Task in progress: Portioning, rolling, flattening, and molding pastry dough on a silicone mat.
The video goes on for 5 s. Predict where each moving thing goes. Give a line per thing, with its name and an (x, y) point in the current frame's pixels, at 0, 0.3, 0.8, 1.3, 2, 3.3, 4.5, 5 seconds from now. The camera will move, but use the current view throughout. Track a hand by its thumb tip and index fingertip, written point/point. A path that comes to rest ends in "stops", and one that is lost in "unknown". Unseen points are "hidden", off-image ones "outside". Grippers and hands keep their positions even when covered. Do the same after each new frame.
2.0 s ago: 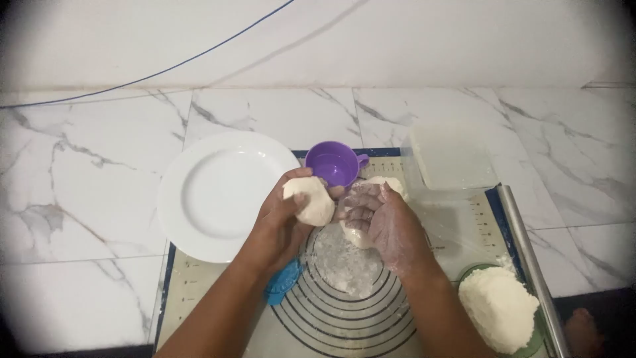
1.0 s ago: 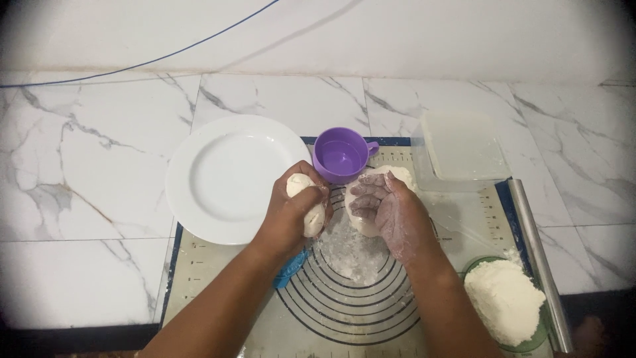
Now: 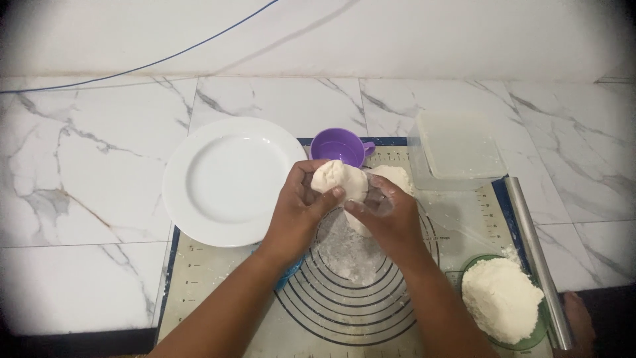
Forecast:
ball of pastry dough: (340, 180) (349, 187) (351, 193) (353, 194) (368, 194) (398, 189) (405, 210) (402, 193)
small lump of pastry dough: hidden hidden hidden hidden (337, 194) (347, 206) (334, 208) (334, 208)
left hand: (342, 191)/(331, 168) (356, 203)/(341, 167) (350, 203)/(344, 176) (350, 202)/(345, 174) (349, 195)/(348, 169) (335, 215)/(349, 196) (338, 208)/(338, 180) (340, 209)/(340, 184)
right hand: (336, 201)/(357, 177) (352, 194)/(365, 175) (357, 197)/(359, 178) (363, 196)/(361, 180) (376, 192)/(369, 177) (405, 171)/(399, 157) (400, 175)/(404, 196) (410, 167)/(395, 171)

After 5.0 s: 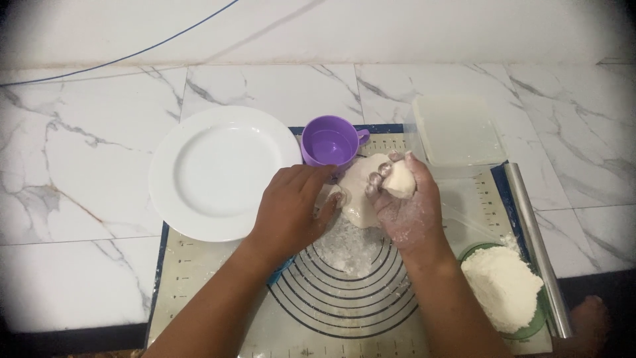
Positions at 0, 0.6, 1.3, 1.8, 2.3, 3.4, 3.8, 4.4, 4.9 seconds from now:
ball of pastry dough: (399, 180) (393, 206) (391, 196) (343, 187) (287, 176) (281, 170) (286, 173) (276, 176) (287, 181)
left hand: (335, 198)/(334, 172) (331, 197)/(332, 173) (316, 185)/(317, 167) (366, 229)/(368, 181) (294, 160)/(300, 154) (298, 157)/(298, 157) (304, 161)/(306, 159) (266, 140)/(275, 152) (282, 142)/(291, 162)
right hand: (407, 153)/(392, 157) (391, 161)/(393, 191) (408, 156)/(390, 184) (399, 152)/(343, 157) (430, 154)/(354, 142) (438, 148)/(382, 137) (435, 148)/(381, 139) (430, 150)/(381, 147) (427, 150)/(378, 150)

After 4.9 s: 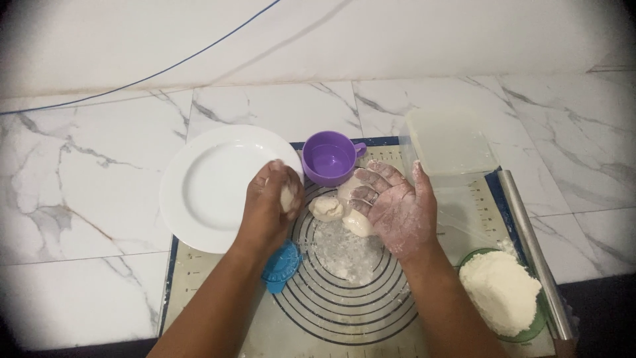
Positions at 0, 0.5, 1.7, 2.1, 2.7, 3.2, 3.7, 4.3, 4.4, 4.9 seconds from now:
ball of pastry dough: (288, 197) (281, 186) (282, 194) (286, 202) (283, 189) (282, 204) (276, 187) (272, 203) (272, 191) (277, 192)
left hand: (283, 160)/(292, 178) (287, 171)/(288, 162) (275, 163)/(288, 174) (290, 162)/(291, 193) (286, 169)/(291, 159) (284, 164)/(286, 196) (277, 169)/(280, 157) (260, 153)/(267, 184) (259, 153)/(273, 174) (270, 165)/(283, 171)
right hand: (419, 163)/(374, 164) (415, 164)/(371, 164) (407, 168)/(375, 166) (403, 171)/(374, 166) stops

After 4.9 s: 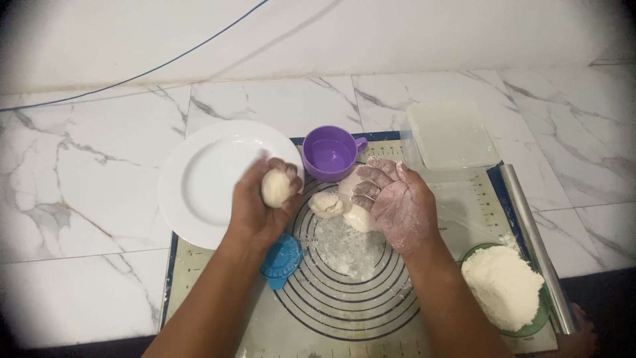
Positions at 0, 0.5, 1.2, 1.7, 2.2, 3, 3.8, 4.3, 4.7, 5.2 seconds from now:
ball of pastry dough: (276, 187) (278, 189) (277, 196) (276, 191) (275, 184) (276, 162) (268, 194) (269, 169) (267, 192) (291, 173)
left hand: (270, 160)/(282, 166) (269, 151)/(283, 179) (282, 156)/(289, 188) (270, 151)/(284, 183) (276, 162)/(282, 158) (273, 154)/(272, 141) (263, 149)/(267, 178) (261, 148)/(279, 142) (253, 145)/(264, 177) (275, 162)/(294, 152)

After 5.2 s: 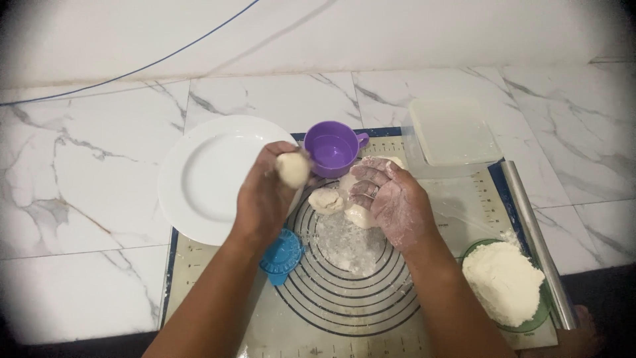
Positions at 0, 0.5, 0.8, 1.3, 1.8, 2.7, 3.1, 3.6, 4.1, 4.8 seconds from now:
ball of pastry dough: (292, 169) (347, 188) (382, 191) (390, 200) (396, 205) (391, 194) (390, 216) (383, 198) (365, 192) (360, 208)
left hand: (276, 158)/(296, 148) (353, 213)/(345, 162) (317, 181)/(311, 151) (318, 182)/(320, 165) (312, 180)/(313, 164) (311, 179)/(315, 164) (313, 181)/(317, 167) (311, 180)/(315, 167) (311, 180)/(316, 168) (357, 229)/(356, 189)
right hand: (392, 165)/(369, 161) (357, 182)/(338, 177) (384, 177)/(380, 178) (390, 163)/(383, 192) (413, 159)/(394, 190) (400, 168)/(387, 169) (396, 166)/(391, 200) (387, 166)/(379, 172) (381, 167)/(363, 170) (390, 167)/(352, 182)

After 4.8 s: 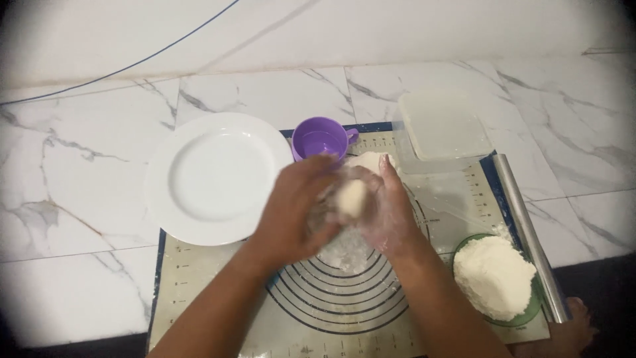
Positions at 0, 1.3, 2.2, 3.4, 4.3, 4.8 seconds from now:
ball of pastry dough: (351, 198) (298, 221) (303, 187) (304, 188) (308, 187) (309, 198)
left hand: (346, 217)/(345, 177) (229, 136)/(244, 131) (285, 157)/(318, 166) (281, 154)/(318, 164) (323, 174)/(326, 166) (312, 170)/(323, 171)
right hand: (380, 156)/(342, 172) (305, 237)/(289, 210) (392, 162)/(373, 182) (390, 156)/(368, 174) (385, 156)/(368, 183) (382, 157)/(366, 180)

